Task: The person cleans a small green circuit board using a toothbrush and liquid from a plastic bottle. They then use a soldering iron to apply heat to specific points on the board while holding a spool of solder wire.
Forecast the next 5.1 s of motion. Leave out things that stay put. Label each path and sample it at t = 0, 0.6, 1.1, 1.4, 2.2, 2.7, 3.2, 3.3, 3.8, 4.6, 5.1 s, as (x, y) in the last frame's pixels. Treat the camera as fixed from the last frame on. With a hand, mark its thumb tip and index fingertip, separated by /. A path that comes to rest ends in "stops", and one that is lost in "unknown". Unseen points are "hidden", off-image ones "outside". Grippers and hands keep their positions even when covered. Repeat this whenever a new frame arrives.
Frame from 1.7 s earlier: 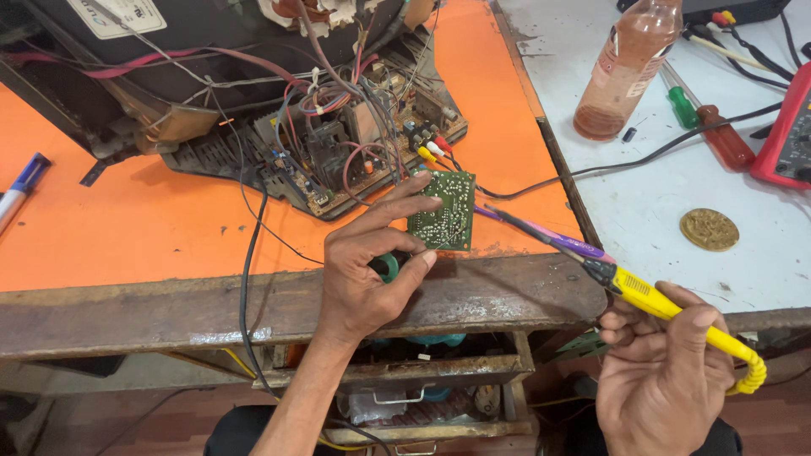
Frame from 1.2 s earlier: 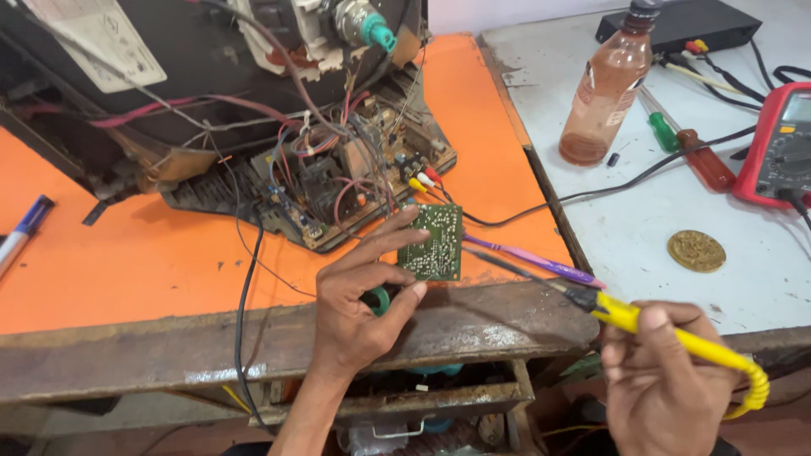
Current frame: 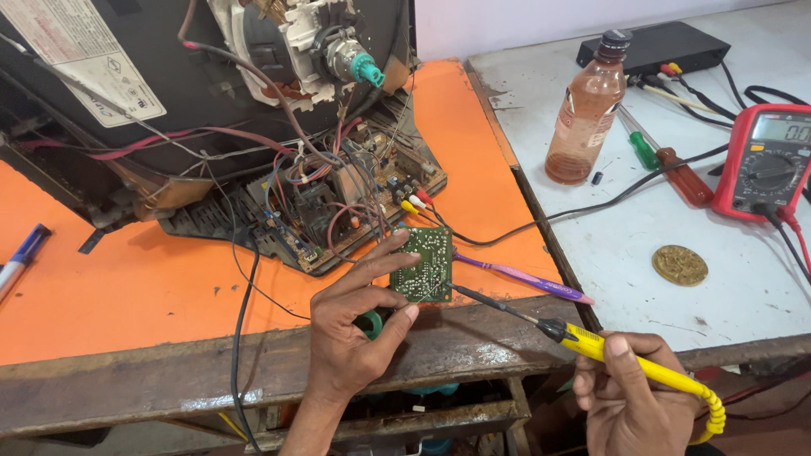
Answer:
yellow soldering iron: (583, 341) (584, 341) (587, 356) (576, 366) (568, 371) (561, 375) (559, 376) (558, 376) (557, 379) stops
right hand: (619, 338)/(607, 342) (618, 335)/(606, 342) (620, 368)/(606, 352) (596, 379)/(602, 371) (577, 390)/(590, 387) (571, 396)/(584, 391) (570, 396)/(583, 392) stops

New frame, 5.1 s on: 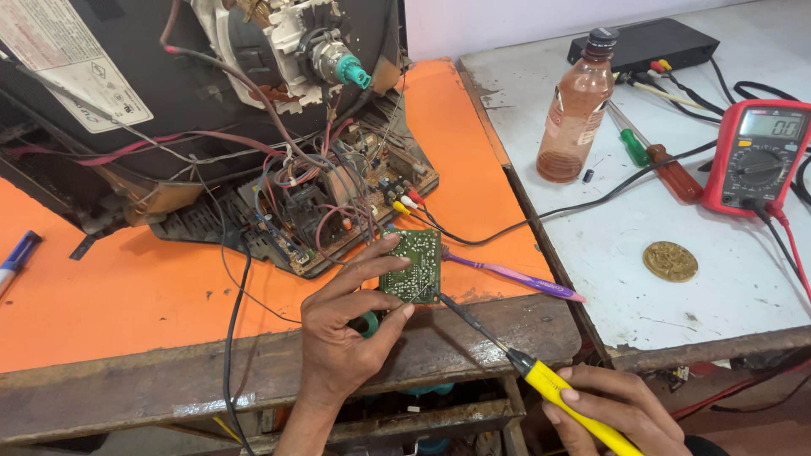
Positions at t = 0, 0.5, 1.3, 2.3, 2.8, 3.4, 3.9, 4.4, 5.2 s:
yellow soldering iron: (544, 379) (546, 376) (542, 378) (563, 371) (566, 326) (566, 328) stops
right hand: (555, 392)/(570, 389) (559, 390)/(576, 385) (555, 392)/(569, 387) (587, 381)/(598, 376) (606, 307)/(590, 323) (603, 309)/(588, 324) (603, 313)/(588, 323) (603, 314)/(589, 324) (595, 323)/(587, 328)

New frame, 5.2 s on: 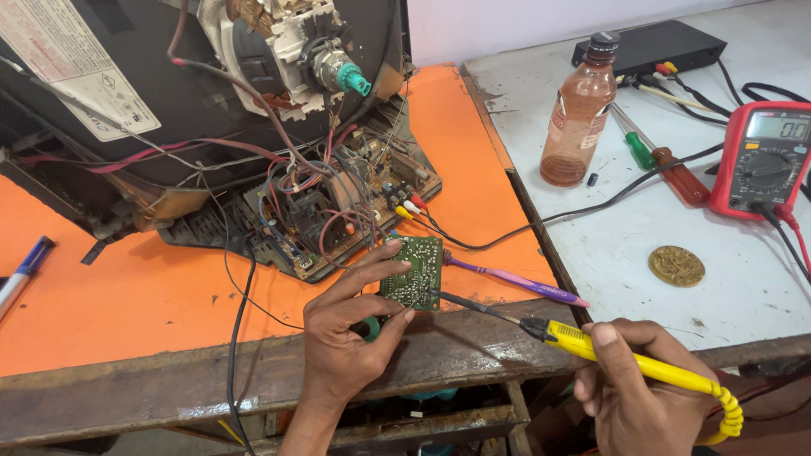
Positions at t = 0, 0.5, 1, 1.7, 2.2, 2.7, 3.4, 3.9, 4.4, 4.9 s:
yellow soldering iron: (570, 339) (570, 340) (571, 341) (570, 343) (578, 354) (574, 361) (573, 360) (564, 356) stops
right hand: (603, 329)/(596, 335) (602, 330)/(594, 337) (603, 334)/(596, 339) (603, 334)/(593, 338) (618, 347)/(602, 355) (611, 354)/(595, 360) (609, 360)/(594, 359) (602, 361)/(586, 355) (604, 357)/(587, 349) (603, 354)/(584, 349)

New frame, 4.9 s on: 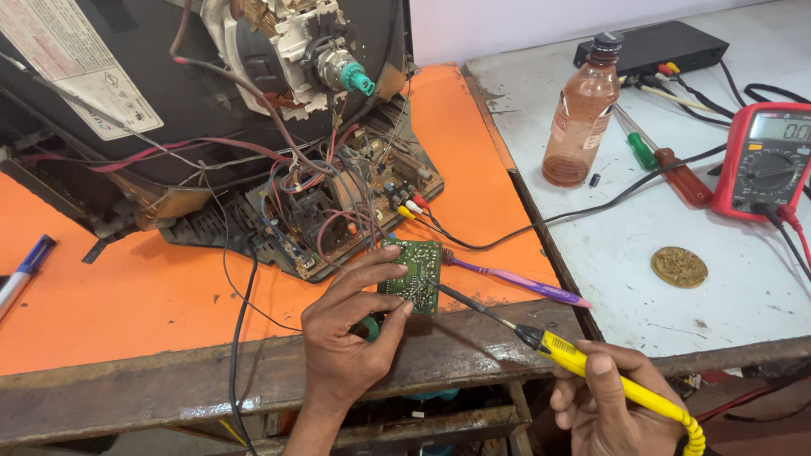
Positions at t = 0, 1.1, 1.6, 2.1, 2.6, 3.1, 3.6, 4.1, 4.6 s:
yellow soldering iron: (563, 352) (582, 268) (576, 269) (561, 258) (557, 257) (554, 259) (554, 262) (549, 268) (548, 270)
right hand: (603, 354)/(584, 348) (612, 238)/(598, 256) (604, 238)/(597, 256) (580, 222)/(577, 246) (575, 227)/(570, 242) (570, 231)/(565, 241) (571, 233)/(566, 242) (565, 244)/(564, 252) (562, 247)/(564, 256)

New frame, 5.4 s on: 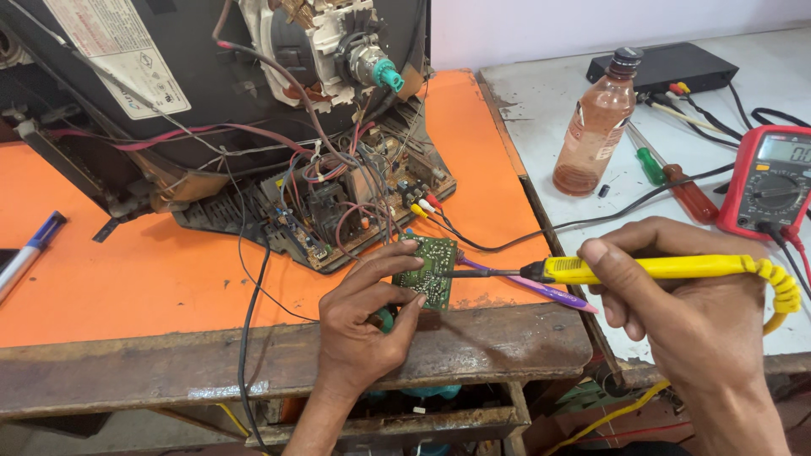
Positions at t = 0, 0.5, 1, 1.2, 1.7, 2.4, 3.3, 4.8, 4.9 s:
yellow soldering iron: (573, 270) (600, 269) (597, 290) (540, 279) (504, 257) (581, 304) (586, 363) (579, 361) (576, 361)
right hand: (593, 249)/(592, 258) (628, 243)/(621, 249) (645, 298)/(615, 279) (545, 302)/(545, 276) (455, 304)/(490, 268) (613, 336)/(596, 299) (640, 376)/(604, 350) (632, 374)/(597, 348) (630, 374)/(595, 348)

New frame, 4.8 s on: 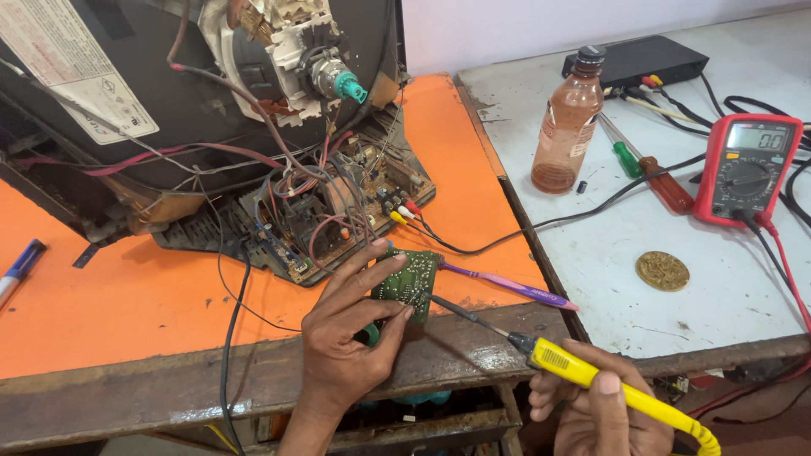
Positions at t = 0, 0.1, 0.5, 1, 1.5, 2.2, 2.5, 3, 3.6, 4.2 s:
yellow soldering iron: (561, 362) (559, 362) (563, 363) (586, 336) (566, 280) (561, 279) stops
right hand: (614, 373)/(580, 348) (611, 372)/(577, 348) (613, 373)/(581, 348) (644, 339)/(597, 320) (612, 264)/(568, 266) (602, 260)/(562, 263) stops

